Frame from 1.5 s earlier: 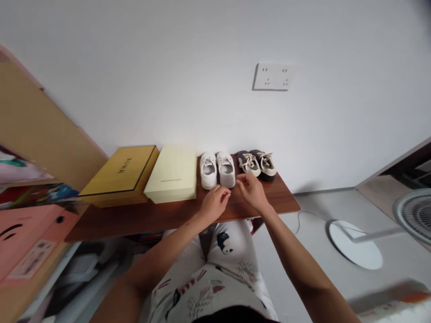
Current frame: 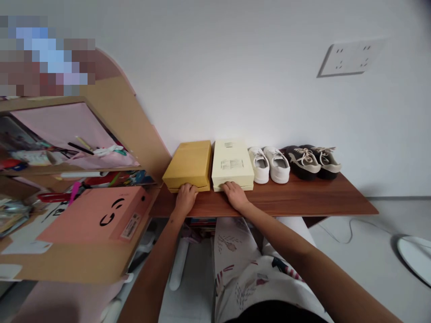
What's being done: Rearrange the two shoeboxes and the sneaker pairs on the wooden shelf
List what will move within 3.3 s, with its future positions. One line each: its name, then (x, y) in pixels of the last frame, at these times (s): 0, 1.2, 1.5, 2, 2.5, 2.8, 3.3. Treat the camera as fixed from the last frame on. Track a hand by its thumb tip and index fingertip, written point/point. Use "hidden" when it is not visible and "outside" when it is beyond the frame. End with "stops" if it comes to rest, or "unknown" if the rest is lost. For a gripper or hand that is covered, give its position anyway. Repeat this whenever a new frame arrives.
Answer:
white sneaker: (259, 165) (265, 159) (264, 162) stops
white sneaker: (277, 165) (286, 163) stops
black sneaker with cream laces: (301, 161) (301, 161) (301, 161) (309, 155) (307, 160) stops
black sneaker with cream laces: (323, 161) (323, 161) (323, 161) (332, 152) (327, 157) stops
left hand: (197, 195)/(197, 195) (261, 167)/(259, 166) (290, 176)/(281, 165) (317, 161)/(312, 161) unknown
right hand: (226, 191)/(219, 190) (297, 175)/(299, 176) (327, 175)/(335, 170) (353, 164)/(345, 166) (349, 168)/(350, 166) (357, 172)/(360, 170) (288, 193)/(290, 190)

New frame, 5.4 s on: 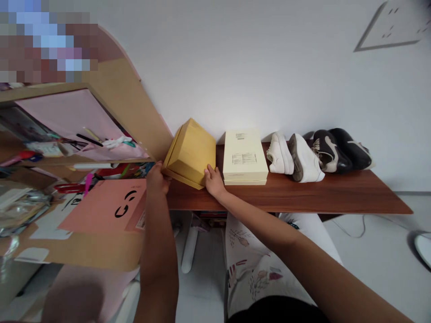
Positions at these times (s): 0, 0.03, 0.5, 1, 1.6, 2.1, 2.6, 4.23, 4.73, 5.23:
right hand: (205, 168)/(208, 166) (204, 168)/(207, 166) (198, 160)/(206, 160) (207, 161)/(215, 154) (209, 169)/(211, 164) (206, 171)/(212, 172) (206, 170)/(213, 171) unknown

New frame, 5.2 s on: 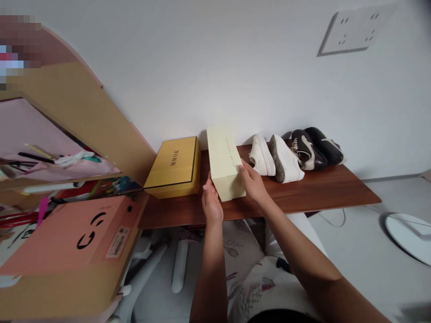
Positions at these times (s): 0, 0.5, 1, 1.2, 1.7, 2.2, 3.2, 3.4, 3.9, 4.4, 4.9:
pale cream shoebox: (226, 163) (234, 161) (228, 160) (224, 161) stops
white sneaker: (286, 161) (286, 161) (286, 161) (286, 161) (286, 161) (286, 161) (286, 156) (286, 156) (282, 154) (277, 154) (274, 154)
left hand: (204, 186)/(212, 173) (217, 187)/(218, 182) (210, 181)/(212, 180) (209, 179)/(208, 179) (211, 179)/(207, 176) (210, 181)/(205, 179) (272, 170)/(258, 165) (274, 169)/(259, 163) (271, 170)/(267, 158) (265, 173)/(266, 164) (263, 175)/(265, 165)
right hand: (241, 167)/(237, 159) (258, 166)/(253, 157) (259, 171)/(253, 166) unknown

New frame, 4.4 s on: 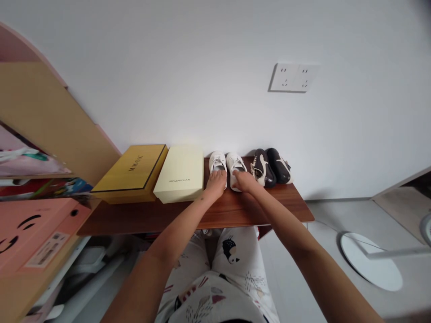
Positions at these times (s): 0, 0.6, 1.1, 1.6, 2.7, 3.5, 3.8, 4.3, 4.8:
left hand: (223, 187)/(224, 179) (221, 189)/(223, 180) (254, 189)/(255, 176) (270, 186)/(263, 180) (268, 187)/(269, 179) (129, 194)/(128, 201) (117, 188)/(115, 194) (132, 207)/(130, 204) (132, 206)/(130, 204)
right hand: (234, 187)/(234, 177) (232, 187)/(233, 178) (262, 180)/(261, 175) (281, 175)/(281, 177) (275, 185)/(276, 178) (195, 201)/(199, 204) (189, 187)/(194, 196) (165, 205)/(161, 200) (173, 217)/(170, 212)

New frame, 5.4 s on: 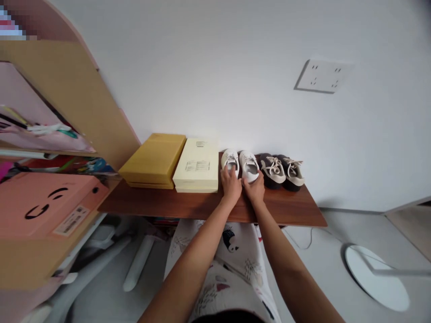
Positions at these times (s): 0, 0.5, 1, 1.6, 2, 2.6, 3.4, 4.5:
black sneaker with cream laces: (271, 170) (271, 170) (272, 168) (279, 170) stops
black sneaker with cream laces: (290, 172) (290, 172) (292, 169) (299, 170) stops
left hand: (239, 180)/(238, 172) (227, 175)/(223, 174) (284, 187)/(285, 175) (276, 182)/(275, 177) (280, 207)/(284, 195) (172, 197)/(171, 190) (172, 194)/(176, 189) unknown
right hand: (245, 179)/(257, 171) (261, 184)/(256, 186) (289, 178)/(303, 175) (310, 182)/(310, 181) (312, 186)/(315, 184) (232, 193)/(236, 186) (206, 194)/(208, 186) (157, 177)/(172, 172)

